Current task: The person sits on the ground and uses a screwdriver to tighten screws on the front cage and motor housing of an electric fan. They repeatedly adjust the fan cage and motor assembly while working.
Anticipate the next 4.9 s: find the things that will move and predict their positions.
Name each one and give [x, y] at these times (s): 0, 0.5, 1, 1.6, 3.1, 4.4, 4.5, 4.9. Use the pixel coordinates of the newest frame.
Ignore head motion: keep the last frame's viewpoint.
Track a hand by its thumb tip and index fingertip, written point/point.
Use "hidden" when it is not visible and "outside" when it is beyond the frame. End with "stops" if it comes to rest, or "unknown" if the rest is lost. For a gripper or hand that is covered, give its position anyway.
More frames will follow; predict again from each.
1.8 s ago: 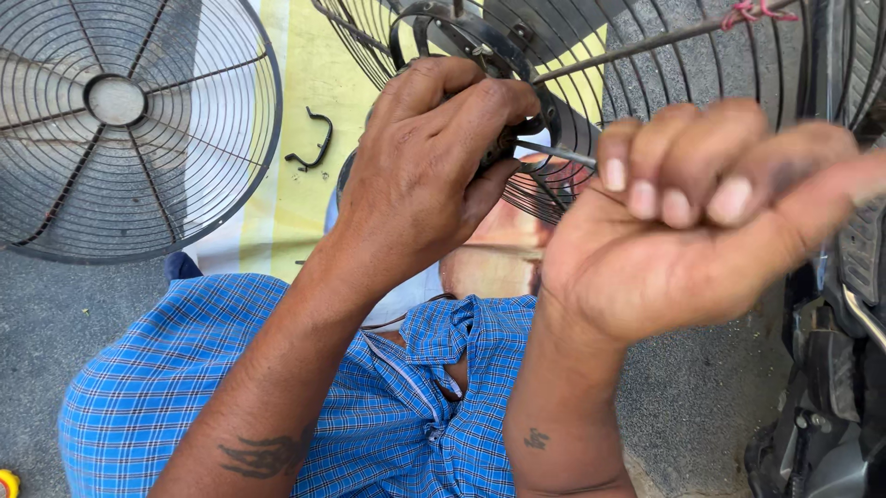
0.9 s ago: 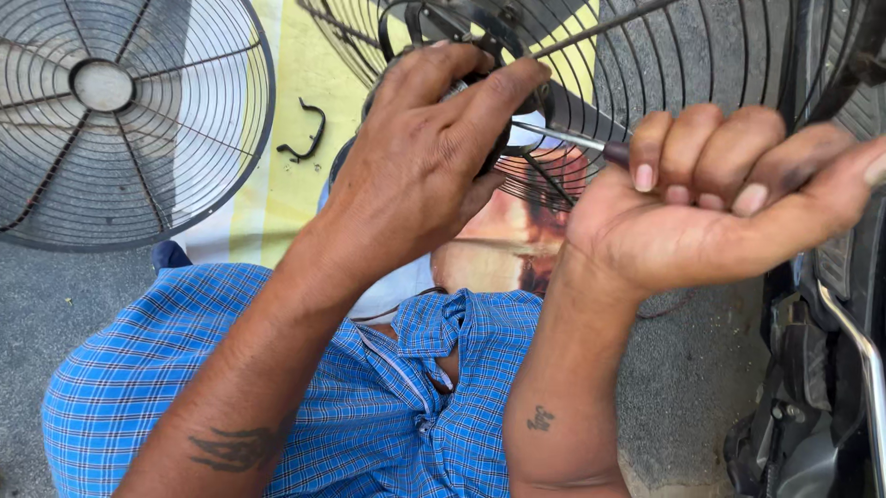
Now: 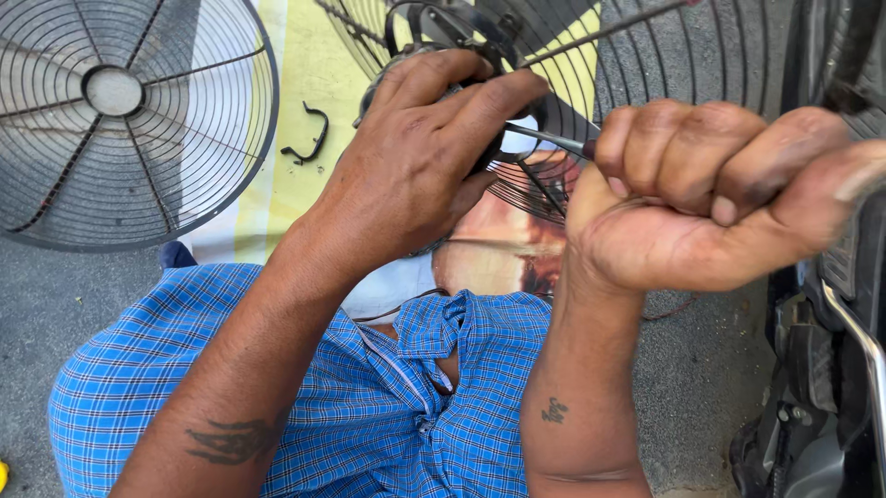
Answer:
black table fan with wire cage: [519, 76] [525, 97] [525, 97] [492, 107] [500, 121] [456, 113] [462, 118] [468, 127]
dark-handled screwdriver: [588, 149] [583, 249] [546, 298] hidden [555, 299] [461, 345] [449, 341] [515, 315]
left hand: [497, 172]/[533, 81] [510, 208]/[560, 103] [501, 319]/[523, 300] [470, 202]/[448, 180] [462, 174]/[447, 160] [423, 172]/[426, 158] [417, 181]/[418, 164] [377, 193]/[360, 160]
right hand: outside/[723, 200] [796, 329]/[687, 301] [607, 298]/[612, 272] [469, 242]/[457, 240] [579, 239]/[615, 223] [439, 340]/[460, 281] [438, 349]/[451, 286] [511, 328]/[503, 295]

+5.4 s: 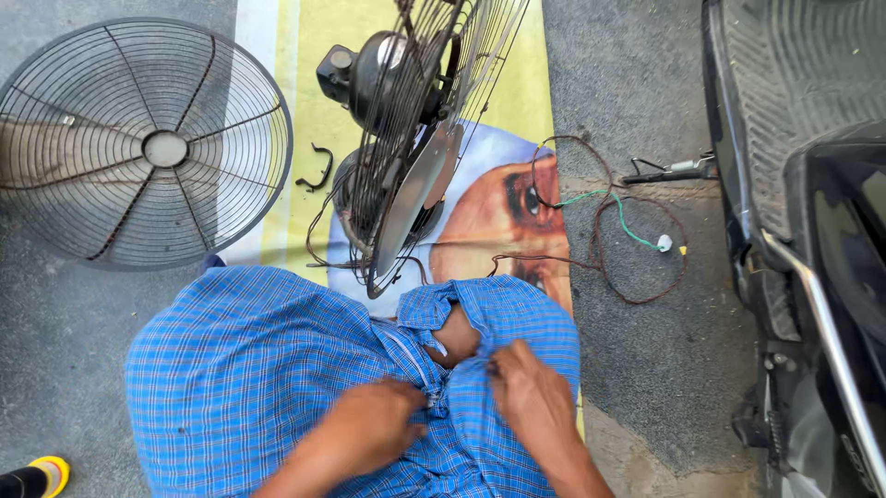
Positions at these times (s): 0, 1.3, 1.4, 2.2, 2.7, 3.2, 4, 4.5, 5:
black table fan with wire cage: [408, 118] [437, 98] [438, 101] [438, 101] [434, 106] [439, 105] [434, 100] stops
dark-handled screwdriver: hidden [507, 168] [492, 159] [463, 123] [491, 160] [499, 140] [437, 151] [478, 153] [468, 156]
left hand: [424, 432]/[420, 405] [382, 227]/[313, 161] [376, 228]/[310, 161] [361, 207]/[303, 162] [366, 205]/[314, 155] [371, 210]/[326, 158] [358, 196]/[300, 152] [362, 203]/[305, 145] [357, 199]/[304, 138]
right hand: [486, 379]/[492, 362] [508, 171]/[535, 168] [482, 157]/[503, 150] [458, 114]/[476, 121] [458, 143]/[480, 147] [520, 115]/[519, 125] [418, 143]/[414, 129] [451, 139]/[467, 132] [427, 124]/[464, 95]

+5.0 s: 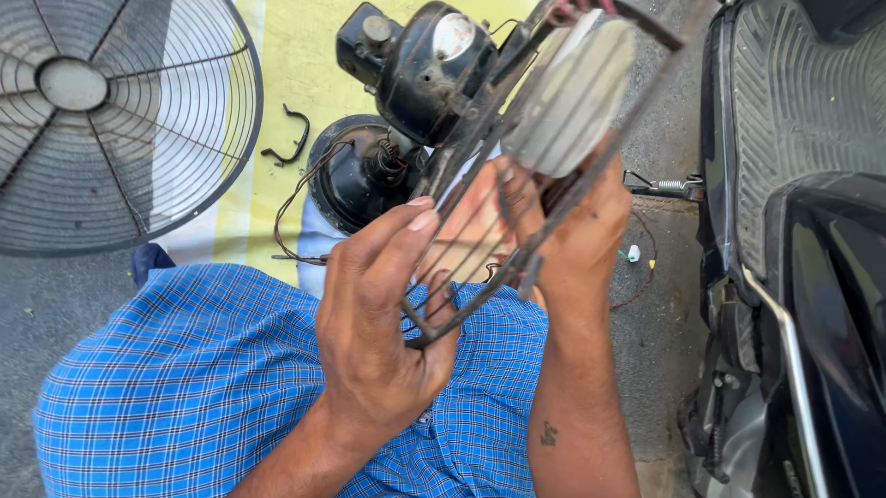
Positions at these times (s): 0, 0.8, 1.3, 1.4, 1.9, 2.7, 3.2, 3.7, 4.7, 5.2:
black table fan with wire cage: [473, 115] [427, 116] [431, 121] [429, 122] [446, 122] [487, 119] [462, 123] [466, 125] stops
dark-handled screwdriver: [546, 209] [532, 216] [550, 220] [556, 217] [591, 192] [646, 186] [576, 156] stops
left hand: [444, 271]/[423, 212] [466, 303]/[417, 226] [464, 304]/[420, 228] [463, 303]/[419, 229] [459, 289]/[416, 231] [461, 277]/[439, 226] [461, 280]/[436, 224] [467, 277]/[436, 222] [453, 289]/[443, 207] [450, 298]/[445, 210]
right hand: [510, 166]/[559, 140] [503, 207]/[510, 190] [514, 205]/[531, 177] [518, 201]/[537, 171] [616, 183]/[615, 184] [638, 189]/[689, 185] [576, 158]/[606, 152] [569, 157]/[600, 148] [564, 165]/[598, 156] [561, 156]/[580, 151]

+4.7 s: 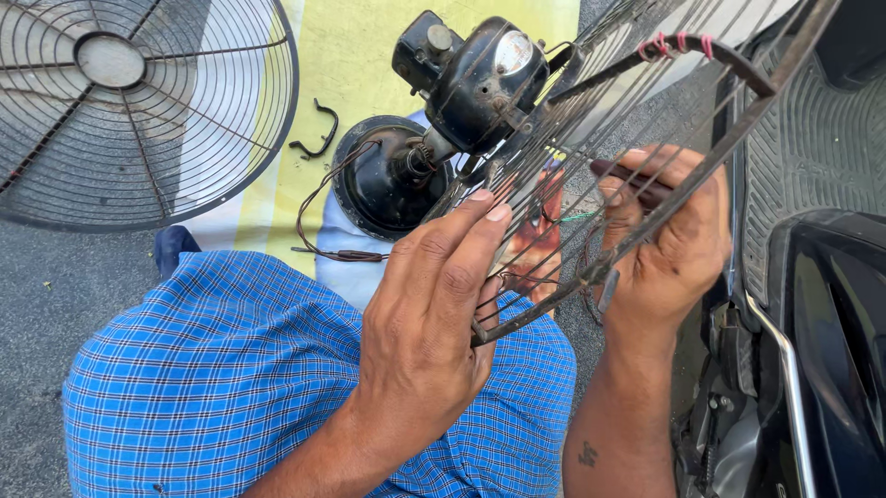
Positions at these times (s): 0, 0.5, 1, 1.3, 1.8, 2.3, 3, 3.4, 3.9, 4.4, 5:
dark-handled screwdriver: [609, 170] [610, 165] [596, 154] [591, 153] [629, 170] [624, 196] [619, 227] [605, 171] [603, 161] [613, 143] [581, 142]
left hand: [486, 284]/[496, 201] [480, 294]/[494, 204] [483, 285]/[497, 200] [480, 289]/[500, 197] [493, 285]/[486, 195] [539, 321]/[493, 202] [486, 301]/[492, 197] [485, 301]/[495, 196] [490, 306]/[506, 198] [487, 309]/[511, 201] [479, 311]/[507, 200]
right hand: [601, 169]/[636, 162] [599, 160]/[619, 156] [584, 159]/[602, 142] [577, 165]/[590, 143] [626, 176]/[643, 165] [485, 327]/[476, 301] [630, 238]/[654, 228] [615, 188]/[636, 181] [610, 176]/[623, 165] [595, 148]/[617, 137] [583, 154]/[606, 130]

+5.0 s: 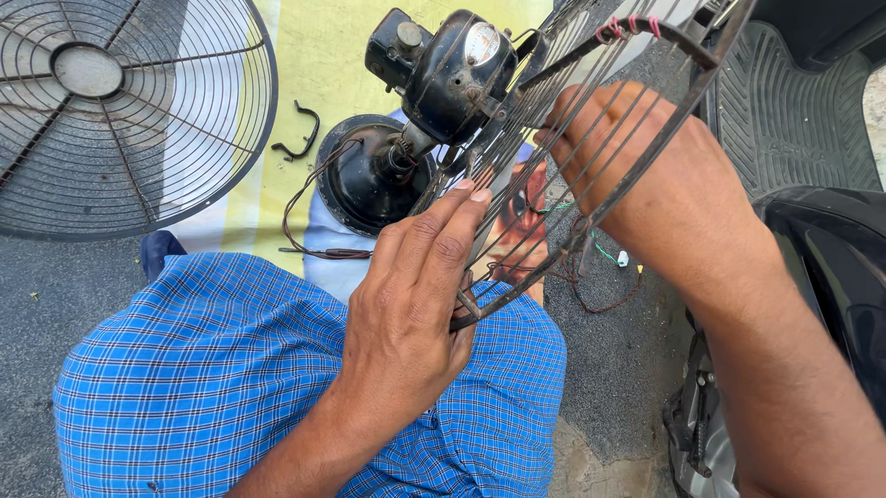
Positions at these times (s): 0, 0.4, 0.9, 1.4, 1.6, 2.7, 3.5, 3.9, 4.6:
black table fan with wire cage: [498, 115] [500, 122] [500, 134] [493, 128] [494, 126] [506, 122] [522, 111] stops
dark-handled screwdriver: [551, 133] [547, 149] [545, 158] [545, 137] [535, 147] [602, 139] [620, 135] [618, 135] [587, 150]
left hand: [459, 298]/[478, 189] [460, 301]/[479, 192] [460, 300]/[474, 197] [478, 302]/[478, 196] [472, 301]/[477, 192] [462, 295]/[478, 186] [478, 297]/[460, 186] [462, 293]/[455, 193] [464, 285]/[461, 189]
right hand: [554, 144]/[574, 120] [580, 170]/[567, 140] [580, 198]/[553, 159] [573, 162]/[580, 135] [593, 165]/[555, 120] [621, 170]/[607, 132] [632, 166]/[661, 147] [631, 171]/[662, 151] [587, 182]/[604, 155]

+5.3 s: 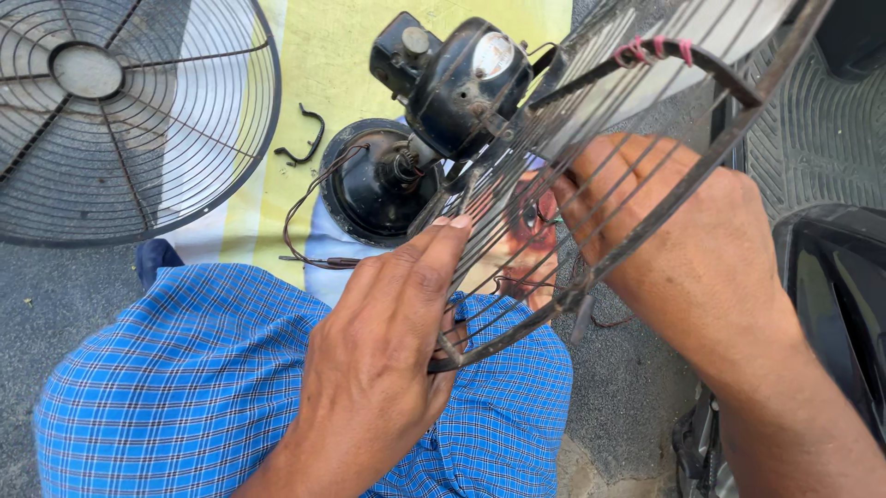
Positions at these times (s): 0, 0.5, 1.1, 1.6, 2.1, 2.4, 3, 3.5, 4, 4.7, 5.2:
black table fan with wire cage: [504, 131] [501, 135] [498, 144] [493, 148] [496, 147] [491, 147] [497, 144] [501, 145] [499, 150] [512, 169] [468, 152]
dark-handled screwdriver: [561, 167] [568, 155] [578, 173] [548, 173] [532, 199] [532, 200] [533, 183] [533, 183] [548, 170] [577, 304] [479, 281]
left hand: [444, 326]/[458, 214] [432, 345]/[453, 219] [434, 342]/[452, 229] [435, 347]/[447, 231] [440, 351]/[446, 233] [446, 347]/[442, 234] [445, 347]/[454, 236] [467, 354]/[456, 237] [448, 353]/[458, 239] [455, 358]/[455, 242] [340, 202]/[335, 185]
right hand: [559, 185]/[592, 174] [562, 166]/[608, 155] [579, 187]/[619, 160] [564, 195]/[581, 158] [562, 196]/[571, 178] [568, 214]/[573, 197] [569, 194]/[570, 184] [550, 188]/[581, 185] [552, 170]/[595, 179] [567, 296]/[579, 295] [492, 249]/[485, 259]

